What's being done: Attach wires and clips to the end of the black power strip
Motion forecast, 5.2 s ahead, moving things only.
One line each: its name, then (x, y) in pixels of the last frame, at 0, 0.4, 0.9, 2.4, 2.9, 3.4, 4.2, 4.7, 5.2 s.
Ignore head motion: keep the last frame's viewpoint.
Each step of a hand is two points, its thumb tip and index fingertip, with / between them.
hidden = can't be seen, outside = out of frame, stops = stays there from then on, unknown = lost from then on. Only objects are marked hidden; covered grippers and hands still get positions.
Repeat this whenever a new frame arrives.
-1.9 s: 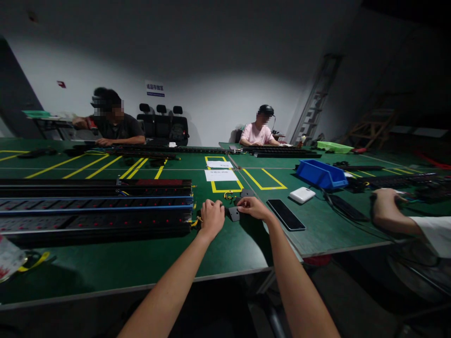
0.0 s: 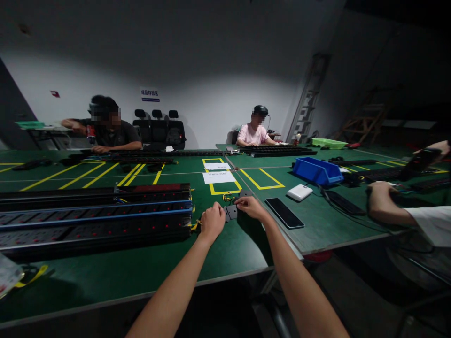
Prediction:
black plastic end connector: hidden (225, 212) hidden (224, 213) (225, 213) (225, 213) (225, 207) (227, 206) (214, 212)
left hand: (220, 209)/(221, 211) (229, 215)/(225, 206) (224, 214)/(222, 206) (226, 215)/(225, 211) (229, 213)/(227, 209) (228, 213)/(228, 210) (225, 212)/(226, 210) (218, 204)/(222, 200) (208, 205)/(211, 201)
right hand: (237, 206)/(234, 204) (236, 205)/(236, 204) (240, 204)/(240, 203) (237, 204)/(235, 202) (236, 206)/(235, 203) (235, 206)/(236, 205) (241, 196)/(240, 196) (234, 199)/(228, 197) (215, 206)/(211, 204)

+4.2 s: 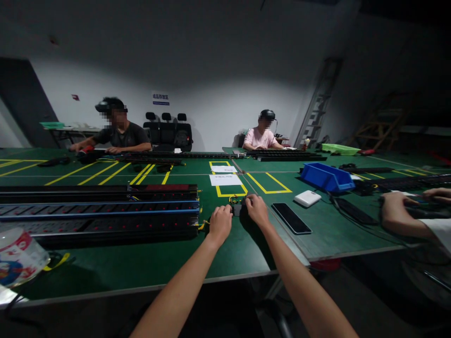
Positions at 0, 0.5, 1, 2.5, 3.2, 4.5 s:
black plastic end connector: (232, 209) (234, 208) (221, 213) (213, 221) (210, 227) (208, 227)
left hand: (232, 214)/(232, 212) (225, 205)/(229, 202) (215, 206)/(219, 202) (203, 229)/(204, 222) (203, 228)/(205, 224) (202, 233)/(206, 224)
right hand: (248, 199)/(247, 200) (241, 201)/(234, 199) (222, 207)/(218, 205) (219, 219)/(217, 215) (214, 228)/(214, 221) (211, 223)/(213, 224)

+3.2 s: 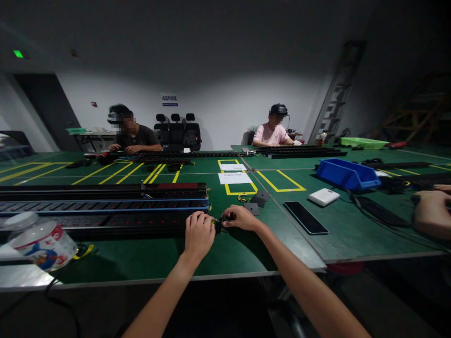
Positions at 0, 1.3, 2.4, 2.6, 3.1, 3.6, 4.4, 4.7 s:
left hand: (213, 225)/(214, 221) (211, 230)/(215, 221) (214, 226)/(212, 225) (214, 226)/(212, 226) (214, 226)/(213, 225) (213, 227)/(214, 222) (201, 244)/(195, 253) (201, 243)/(195, 253)
right hand: (223, 225)/(224, 219) (221, 220)/(222, 221) (219, 223)/(220, 222) (220, 223)/(220, 222) (220, 222)/(222, 223) (222, 220)/(221, 221) (228, 217)/(224, 210) (229, 216)/(224, 214)

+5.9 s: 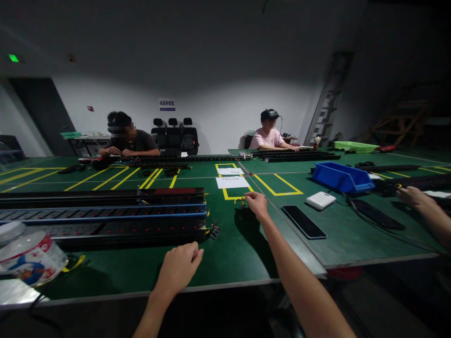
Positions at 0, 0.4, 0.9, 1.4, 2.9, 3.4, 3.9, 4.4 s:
short yellow-green wire: (240, 201) (240, 198) (239, 199) (236, 204) (230, 207) (226, 205) (226, 207) (230, 206)
right hand: (247, 198)/(244, 196) (245, 193)/(243, 190) (243, 196)/(239, 194) (239, 200)/(234, 200) (230, 211)/(233, 212) (231, 209)/(229, 212) (226, 210)/(229, 211) (246, 200)/(248, 197)

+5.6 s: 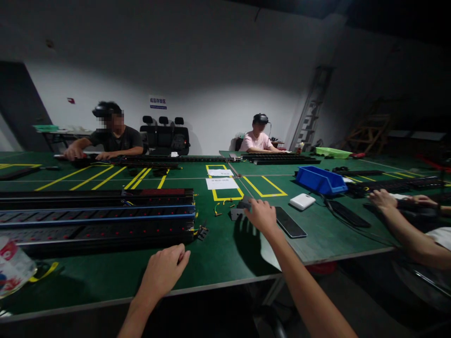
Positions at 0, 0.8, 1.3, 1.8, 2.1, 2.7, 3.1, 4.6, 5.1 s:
short yellow-green wire: (219, 207) (215, 208) (217, 206) (216, 209) (214, 209) (212, 207) (208, 206) (209, 197) (202, 193)
left hand: (186, 253)/(179, 264) (186, 253)/(179, 264) (186, 253)/(179, 265) (186, 253)/(180, 265) (186, 253)/(179, 265) (186, 253)/(180, 265) (185, 253)/(180, 264) (207, 199)/(204, 198) (197, 200)/(195, 198)
right hand: (246, 210)/(251, 205) (216, 212)/(216, 207) (217, 211)/(222, 209) (219, 214)/(220, 213) (219, 215)/(218, 214) (219, 213)/(216, 215) (214, 212)/(212, 213) (211, 197)/(208, 200) (213, 200)/(210, 200)

